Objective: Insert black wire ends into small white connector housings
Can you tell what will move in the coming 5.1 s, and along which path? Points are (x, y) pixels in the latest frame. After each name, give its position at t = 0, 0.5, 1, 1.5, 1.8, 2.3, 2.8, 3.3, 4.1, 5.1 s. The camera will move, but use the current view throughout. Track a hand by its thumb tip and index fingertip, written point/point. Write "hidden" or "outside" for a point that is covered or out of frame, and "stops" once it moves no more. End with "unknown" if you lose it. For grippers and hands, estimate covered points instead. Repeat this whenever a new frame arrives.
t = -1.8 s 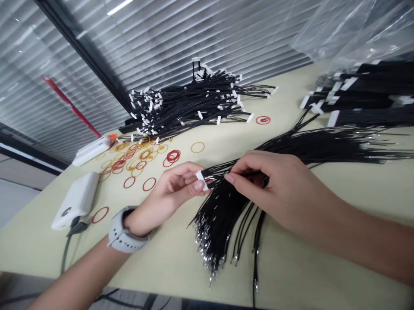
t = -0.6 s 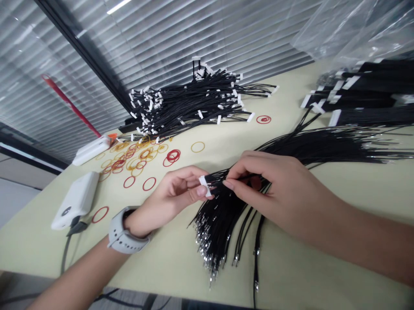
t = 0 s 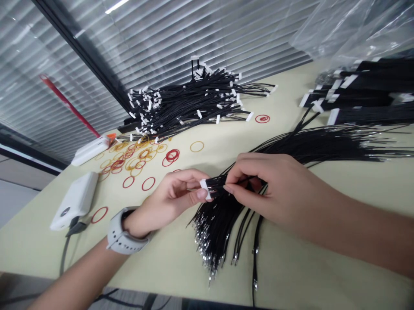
white connector housing with black wires: (205, 189) (205, 189) (207, 190) (207, 190) (207, 189) (207, 189) (208, 193) (211, 194) (210, 193) (202, 179)
left hand: (210, 193)/(216, 188) (210, 193)/(217, 187) (211, 195)/(216, 192) (213, 194)/(217, 192) (213, 194)/(216, 191) (212, 193)/(215, 191) (214, 198)/(218, 196) (216, 200)/(221, 196) (214, 197)/(219, 194) (207, 180)/(212, 173)
right hand: (235, 184)/(235, 195) (234, 186)/(234, 197) (233, 185)/(234, 196) (233, 184)/(236, 195) (234, 185)/(236, 193) (231, 185)/(235, 197) (227, 190)/(232, 200) (226, 191)/(230, 201) (231, 191)/(233, 199) (242, 215)/(236, 224)

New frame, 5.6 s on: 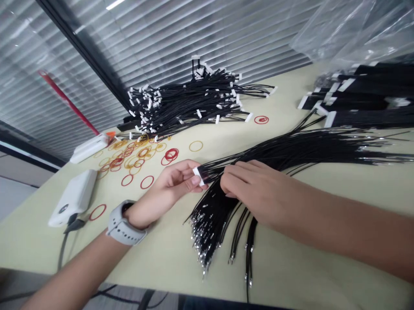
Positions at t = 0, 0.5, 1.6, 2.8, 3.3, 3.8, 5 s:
small bunch of black wires: (250, 241) (250, 241) (250, 241) hidden (225, 197) (223, 177) (229, 172)
right hand: (245, 193)/(228, 197) (229, 176)/(231, 186) (228, 180)/(229, 189) unknown

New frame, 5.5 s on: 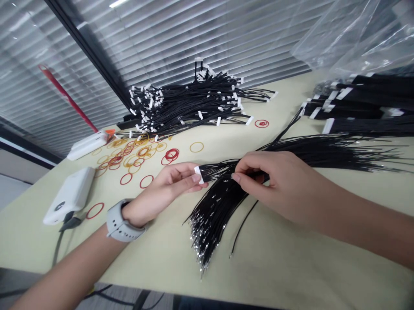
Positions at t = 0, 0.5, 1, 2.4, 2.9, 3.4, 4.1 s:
white connector housing with black wires: (199, 175) (200, 178) (203, 184) (206, 188) (207, 190) stops
small bunch of black wires: (230, 176) (230, 174) (224, 181) (222, 188) (221, 189) stops
left hand: (203, 177)/(209, 173) (204, 180)/(211, 181) (210, 188)/(217, 187) (211, 190)/(222, 189) (211, 193)/(220, 193) (214, 198)/(225, 194) (215, 195)/(223, 198)
right hand: (241, 174)/(243, 186) (243, 174)/(243, 184) (236, 178)/(236, 192) (232, 186)/(233, 197) (232, 188)/(234, 199) (230, 189)/(234, 201) (228, 187)/(231, 199)

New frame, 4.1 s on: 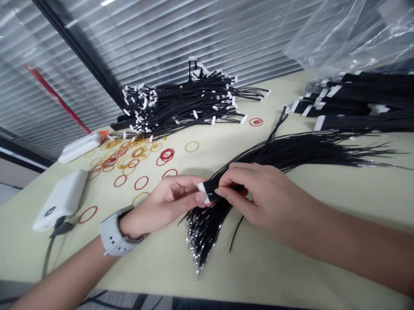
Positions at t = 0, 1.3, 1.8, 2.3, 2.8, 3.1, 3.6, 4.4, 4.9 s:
white connector housing with black wires: (204, 192) (207, 197) (198, 183) (197, 180) (198, 182) (199, 185) (199, 186) (199, 182) (197, 179)
small bunch of black wires: (213, 190) (214, 200) hidden hidden hidden hidden hidden hidden hidden
black wire with metal tip: hidden hidden hidden hidden hidden hidden hidden (217, 206) (214, 181)
left hand: (209, 195)/(217, 197) (212, 202)/(214, 208) (202, 184)/(210, 184) (201, 182)/(211, 177) (202, 184)/(212, 182) (203, 185)/(213, 182) (204, 188)/(213, 187) (205, 184)/(216, 174) (204, 186)/(209, 173)
right hand: (222, 187)/(225, 198) (223, 195)/(218, 200) (231, 177)/(220, 183) (226, 209)/(206, 208) (233, 188)/(225, 195) (231, 187)/(225, 194) (232, 190)/(227, 199) (236, 211)/(225, 214) (231, 180)/(224, 186)

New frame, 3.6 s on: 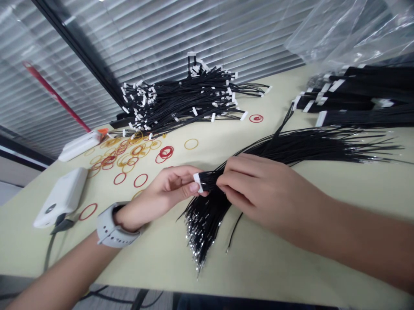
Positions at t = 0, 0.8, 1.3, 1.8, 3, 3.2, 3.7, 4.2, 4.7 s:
white connector housing with black wires: (198, 183) (198, 179) (195, 176) (194, 175) (199, 182) (200, 183) (203, 190) (201, 184) (202, 185)
black wire with metal tip: hidden (216, 203) (213, 178) (215, 177) (214, 178) (213, 179) (213, 187) (211, 178) (212, 184)
left hand: (203, 185)/(212, 184) (204, 180)/(214, 170) (202, 183)/(207, 169) (201, 177)/(208, 170) (205, 187)/(214, 181) (205, 188)/(214, 182) (207, 194)/(218, 185) (206, 187)/(213, 186) (207, 190)/(218, 179)
right hand: (231, 187)/(226, 195) (235, 208)/(224, 211) (230, 177)/(222, 183) (224, 173)/(223, 183) (224, 177)/(226, 185) (222, 178)/(225, 186) (219, 184)/(222, 192) (222, 174)/(222, 182) (230, 182)/(223, 190)

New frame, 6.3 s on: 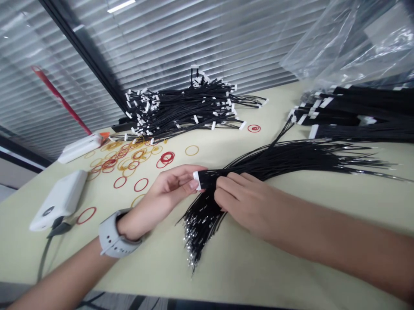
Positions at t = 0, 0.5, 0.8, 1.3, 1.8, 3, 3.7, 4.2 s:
white connector housing with black wires: (197, 181) (196, 180) (199, 182) (201, 185) (201, 186) (203, 189) (204, 193) (204, 194)
black wire with metal tip: (220, 209) (214, 194) (214, 186) (214, 188) (214, 188) (214, 185) stops
left hand: (202, 181)/(209, 171) (200, 181)/(208, 170) (203, 185)/(210, 172) (205, 187)/(214, 175) (205, 188)/(214, 175) (212, 190)/(214, 187) (213, 190)/(214, 191) (212, 190)/(212, 190)
right hand: (242, 204)/(224, 204) (222, 190)/(223, 199) (224, 184)/(224, 192) (225, 187)/(226, 196) (223, 185)/(224, 196) stops

